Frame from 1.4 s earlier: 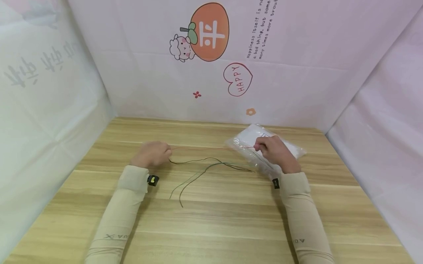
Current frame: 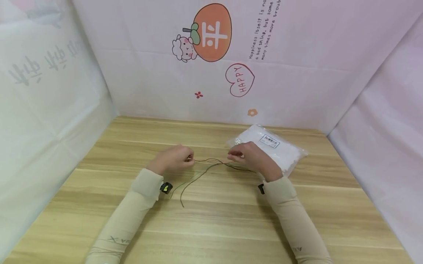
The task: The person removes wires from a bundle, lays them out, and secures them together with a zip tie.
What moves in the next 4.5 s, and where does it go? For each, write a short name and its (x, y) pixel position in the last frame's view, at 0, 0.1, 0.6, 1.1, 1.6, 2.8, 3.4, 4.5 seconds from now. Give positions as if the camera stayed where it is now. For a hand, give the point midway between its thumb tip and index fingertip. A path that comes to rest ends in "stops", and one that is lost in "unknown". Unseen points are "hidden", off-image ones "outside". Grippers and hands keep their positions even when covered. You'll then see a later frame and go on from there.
yellow wire: hidden hidden hidden hidden (211, 163) (211, 161) (214, 156) (214, 150)
left hand: (194, 163) (197, 164) (206, 171) (208, 171) (211, 170) (207, 167) (200, 160) (186, 154)
right hand: (232, 157) (229, 159) (213, 165) (215, 165) (218, 166) (223, 167) (234, 156) (250, 150)

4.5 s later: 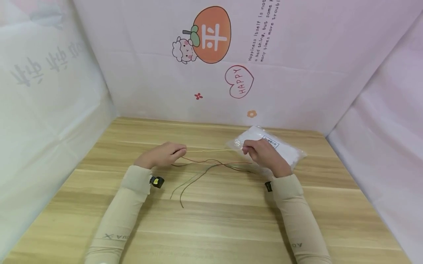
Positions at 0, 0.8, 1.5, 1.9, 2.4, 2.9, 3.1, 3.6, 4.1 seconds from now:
yellow wire: (213, 150) (213, 149) (212, 159) (211, 163) stops
left hand: (186, 155) (177, 153) (172, 152) (180, 158) (189, 162) (198, 168) (200, 171) (208, 173) (206, 173)
right hand: (250, 151) (257, 149) (253, 154) (245, 157) (239, 156) (223, 162) (217, 165) (209, 168) (215, 167)

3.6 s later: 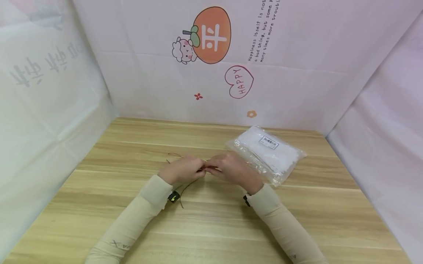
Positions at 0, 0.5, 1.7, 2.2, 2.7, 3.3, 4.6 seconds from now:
brown wire: hidden hidden (213, 159) (216, 154) (217, 150) (216, 150) (211, 160)
left hand: (208, 173) (206, 173) (206, 165) (199, 160) (196, 156) (189, 151) (180, 157)
right hand: (209, 169) (215, 168) (228, 159) (238, 153) (248, 149) (254, 150) (245, 159)

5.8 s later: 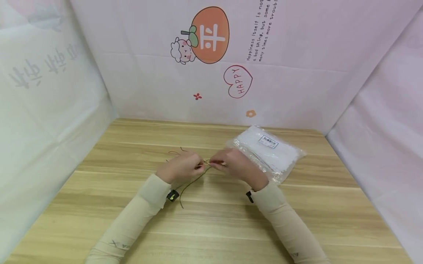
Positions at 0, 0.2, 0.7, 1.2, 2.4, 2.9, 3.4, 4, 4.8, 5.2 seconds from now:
yellow wire: hidden hidden hidden (211, 164) (214, 157) (217, 152) (217, 150) (216, 151) (213, 162) (214, 163)
left hand: (203, 171) (205, 172) (206, 172) (207, 170) (209, 162) (199, 161) (195, 154) (183, 160) (183, 158) (189, 162)
right hand: (214, 165) (210, 166) (211, 167) (219, 165) (230, 156) (243, 150) (250, 148) (255, 150) (247, 159) (242, 157)

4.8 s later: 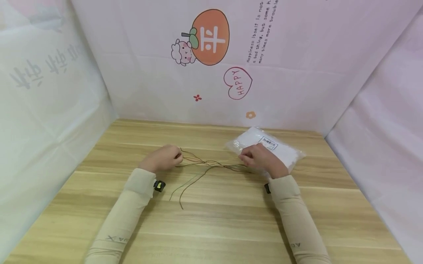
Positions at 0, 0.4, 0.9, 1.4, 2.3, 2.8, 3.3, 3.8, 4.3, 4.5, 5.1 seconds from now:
orange-red wire: hidden hidden hidden hidden (208, 165) (210, 165) (212, 160) (219, 153) (219, 150) stops
left hand: (182, 159) (188, 162) (199, 170) (204, 173) (208, 172) (210, 172) (206, 168) (199, 163) (193, 160) (193, 160) (185, 156)
right hand: (247, 160) (242, 158) (215, 165) (207, 167) (216, 165) (216, 165) (226, 160) (247, 151) (252, 150) stops

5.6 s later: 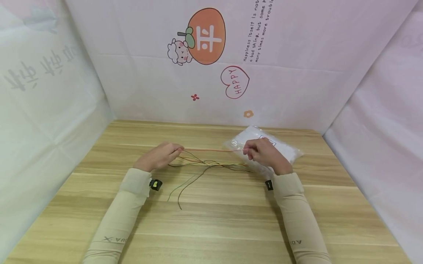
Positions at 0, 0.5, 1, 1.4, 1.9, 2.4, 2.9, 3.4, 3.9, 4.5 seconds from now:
orange-red wire: (214, 150) (214, 150) (215, 152) (216, 153) (216, 152) (213, 154) (209, 160) (209, 162) (209, 162) hidden
left hand: (187, 150) (184, 158) (181, 161) (184, 164) (183, 161) (179, 162) (176, 158) (181, 161) (195, 167) (207, 173)
right hand: (250, 153) (251, 153) (253, 153) (255, 151) (255, 153) (253, 155) (248, 157) (238, 158) (220, 161) (206, 169)

